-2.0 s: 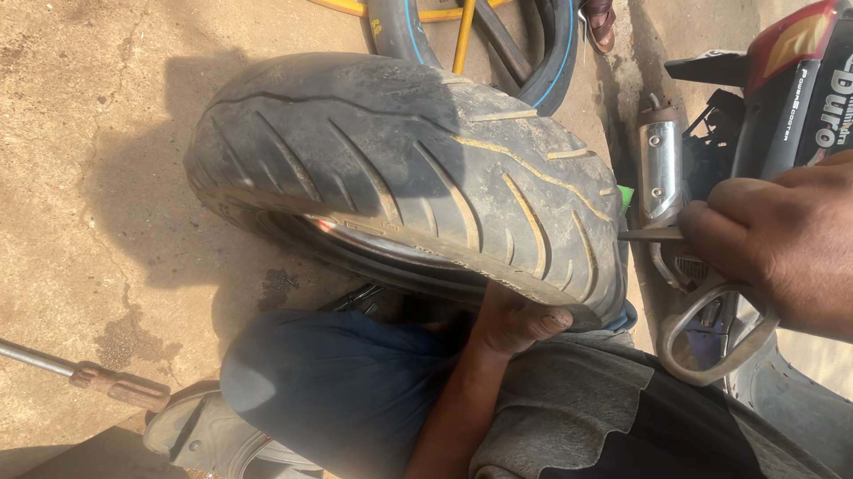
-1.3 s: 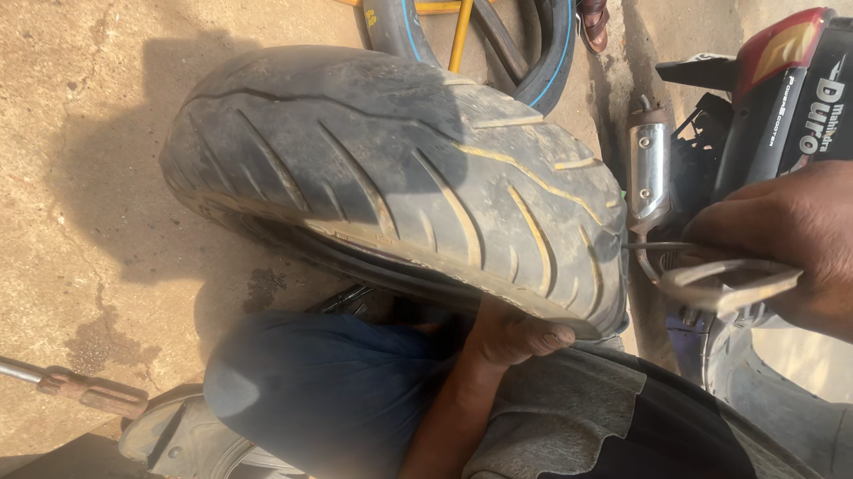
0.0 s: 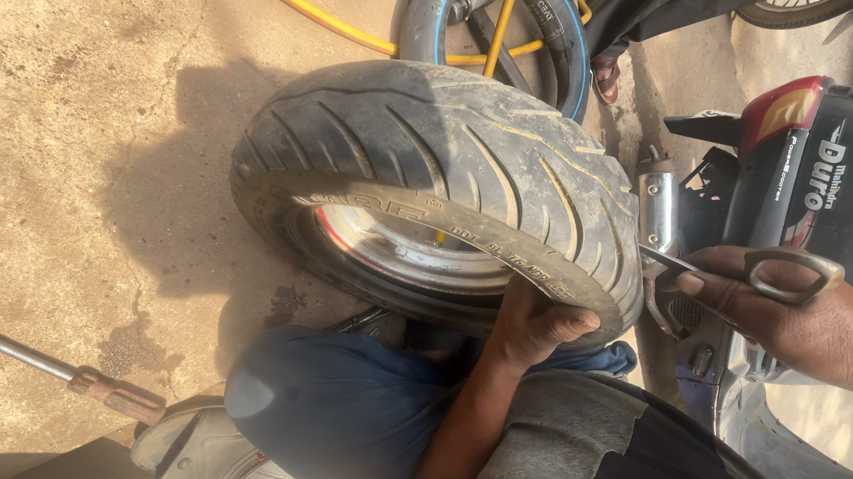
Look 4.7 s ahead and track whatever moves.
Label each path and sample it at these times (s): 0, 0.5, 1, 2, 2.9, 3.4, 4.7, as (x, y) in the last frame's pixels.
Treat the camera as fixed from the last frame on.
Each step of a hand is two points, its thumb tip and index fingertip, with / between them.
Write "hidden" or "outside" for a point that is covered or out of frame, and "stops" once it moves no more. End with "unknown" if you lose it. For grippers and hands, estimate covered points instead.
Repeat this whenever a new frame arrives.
worn black scooter tyre with metal rim: (433, 193) (437, 198) (445, 202) (453, 184) (463, 178) (470, 167) (446, 191)
large metal scissors: (753, 275) (761, 253) (711, 298) (695, 280) (657, 299) (665, 274) (673, 224)
left hand: (585, 325)/(593, 301) (579, 325)/(590, 296) (589, 325)/(595, 291) (590, 295)/(595, 269) (601, 282)/(596, 271) (587, 276)/(584, 256) (545, 284)/(548, 229)
right hand: (689, 289)/(688, 286) (677, 268)/(676, 268) (721, 318)/(718, 257) (688, 294)/(666, 243) (698, 251)/(694, 214) (703, 267)/(667, 203) (688, 242)/(655, 214)

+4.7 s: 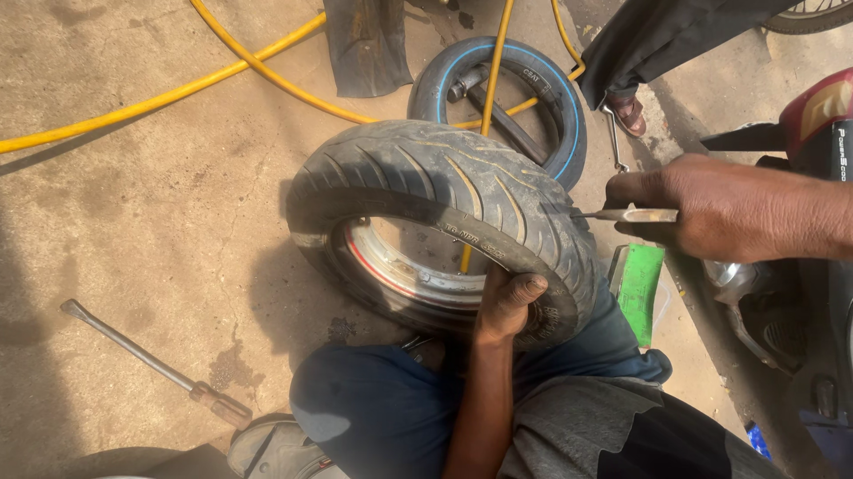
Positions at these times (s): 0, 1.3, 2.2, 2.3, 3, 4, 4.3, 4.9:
worn black scooter tyre with metal rim: (446, 220) (434, 258) (419, 246) (417, 237) (377, 216) (372, 245) (356, 251) (392, 250)
large metal scissors: (640, 216) (609, 272) outside outside outside (645, 301) (700, 314) outside
left hand: (537, 283)/(543, 241) (472, 324)/(480, 273) (422, 272)/(423, 246) (415, 267)/(422, 230) (365, 232)/(350, 149) (314, 280)/(325, 205) (297, 298)/(317, 220) (349, 287)/(341, 209)
right hand: (653, 227)/(625, 211) (653, 259)/(615, 240) outside outside outside (630, 307)/(634, 311) (690, 286)/(680, 285) outside

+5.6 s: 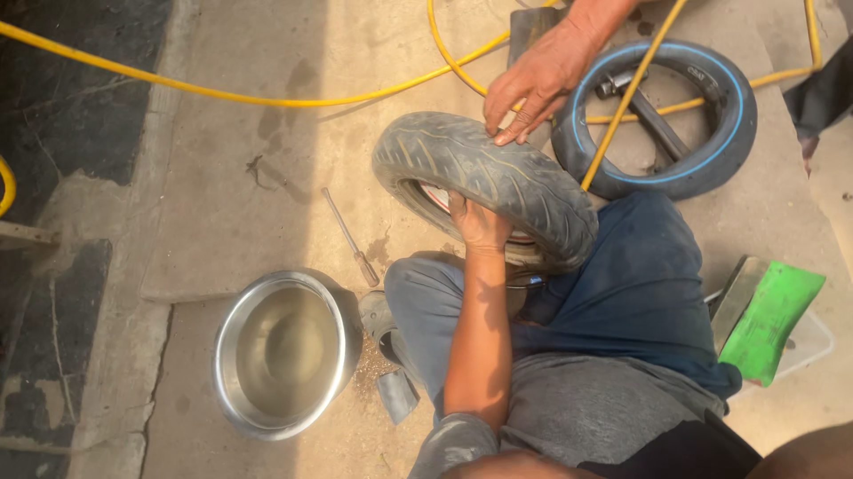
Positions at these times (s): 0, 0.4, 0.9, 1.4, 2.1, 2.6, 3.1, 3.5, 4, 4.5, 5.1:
worn black scooter tyre with metal rim: (486, 180) (482, 186) (510, 188) (505, 188) (509, 191) (509, 191) (510, 189) (519, 186) (512, 192) (524, 192) (526, 190)
large metal scissors: (659, 278) (656, 233) (647, 188) (645, 192) (630, 179) (638, 199) (643, 204) (666, 189) (662, 215) (664, 229) (695, 168)
left hand: (450, 188)/(476, 150) (463, 203)/(492, 163) (512, 206)/(522, 199) (508, 213)/(523, 204) (513, 221)/(542, 204) (522, 218)/(541, 207) (517, 204)/(536, 190) (533, 210)/(552, 207) (539, 252)/(568, 216) (570, 258)/(598, 226) (567, 251)/(600, 218)
right hand: (504, 282)/(460, 269) (644, 241)/(625, 206) (623, 194)/(613, 163) (622, 203)/(611, 165) (627, 175)/(617, 160) (609, 195)/(614, 184) (618, 207)/(616, 173) (662, 184)/(647, 162) (672, 183)/(630, 165) (676, 187)/(659, 165) (660, 185)/(677, 181)

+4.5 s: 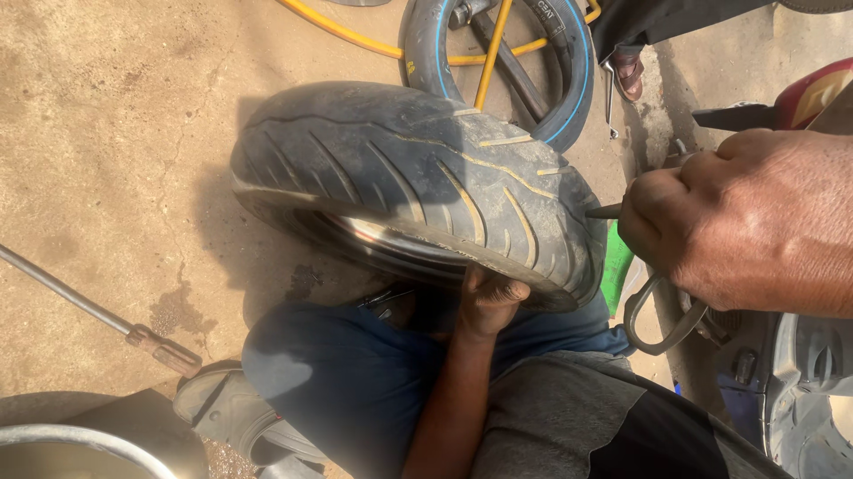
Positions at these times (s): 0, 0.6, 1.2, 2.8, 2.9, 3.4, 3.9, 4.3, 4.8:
worn black scooter tyre with metal rim: (420, 193) (423, 190) (425, 176) (425, 180) (425, 181) (440, 175) (475, 199) (427, 201) (449, 201)
large metal scissors: (673, 286) (674, 196) (671, 204) (652, 224) (653, 224) (665, 219) (667, 191) (668, 169) (674, 283)
left hand: (515, 290)/(519, 231) (516, 286)/(521, 222) (505, 250)/(512, 195) (513, 259)/(516, 209) (513, 260)/(517, 208) (539, 251)/(542, 240) (544, 241)/(541, 234) (464, 262)/(472, 226) (470, 269)/(480, 217)
right hand: (678, 232)/(646, 196) (639, 217)/(638, 200) (615, 207)/(614, 226) (653, 220)/(639, 182) (651, 220)/(636, 181) (600, 214)/(582, 177) (589, 218)/(565, 179) (619, 217)/(581, 177) (694, 238)/(637, 213)

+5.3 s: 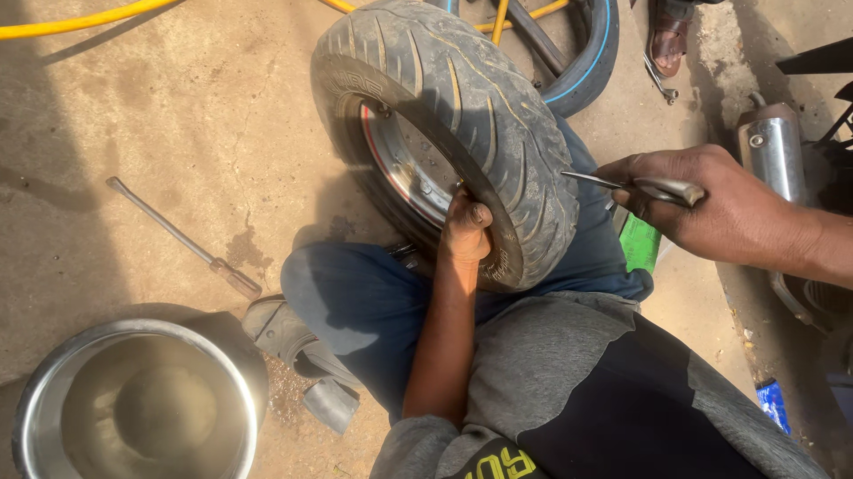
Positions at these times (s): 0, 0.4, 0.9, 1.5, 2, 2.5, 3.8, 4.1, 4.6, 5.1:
worn black scooter tyre with metal rim: (449, 140) (449, 138) (456, 123) (448, 122) (425, 150) (433, 143) (450, 98) (446, 106) (444, 102) (450, 126)
large metal scissors: (653, 190) (643, 186) (696, 160) (681, 195) (657, 153) (607, 128) (624, 99) (623, 86) (669, 104) (656, 164)
left hand: (477, 213)/(498, 182) (501, 225)/(512, 209) (520, 206)/(533, 197) (512, 204)/(528, 189) (484, 244)/(486, 186) (490, 230)/(504, 199) (524, 162)/(537, 136) (515, 171)/(529, 147) (505, 156)/(523, 127) (476, 175)/(493, 144)
right hand: (616, 209)/(595, 173) (632, 195)/(611, 164) (636, 173)/(640, 177) (630, 177)/(621, 191) (590, 168)/(622, 174) (604, 155)/(623, 139) (610, 117)/(612, 90) (608, 114)/(625, 104) (604, 114)/(628, 124) (606, 181)/(593, 145)

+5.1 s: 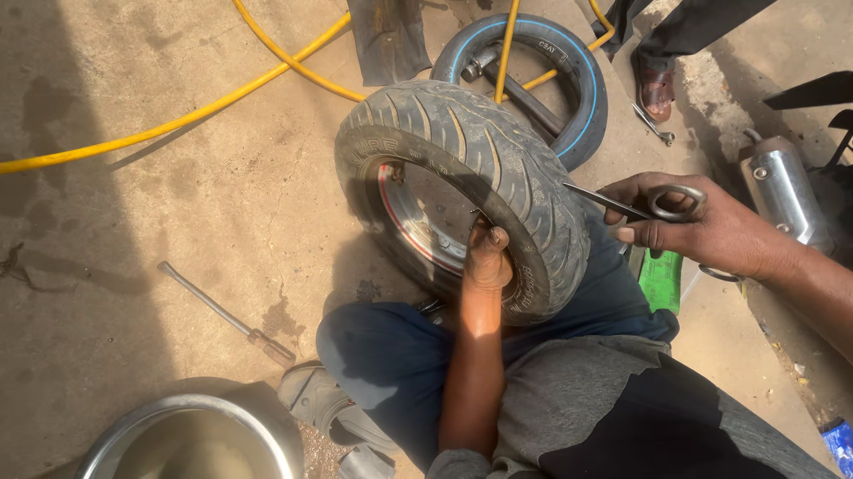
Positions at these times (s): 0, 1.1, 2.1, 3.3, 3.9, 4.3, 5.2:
worn black scooter tyre with metal rim: (467, 193) (455, 209) (463, 196) (455, 210) (473, 237) (487, 234) (523, 224)
large metal scissors: (666, 216) (643, 260) (657, 233) (676, 241) (683, 316) (703, 339) (776, 378)
left hand: (496, 235)/(508, 204) (470, 249)/(482, 224) (529, 278)/(541, 259) (517, 299)/(519, 251) (506, 323)/(521, 273) (558, 341)/(568, 310) (600, 334)/(609, 307)
right hand: (621, 235)/(603, 201) (619, 258)/(597, 219) (644, 247)/(643, 227) (669, 257)/(626, 223) (675, 282)/(609, 252) (706, 315)/(640, 263) (716, 295)/(730, 289)

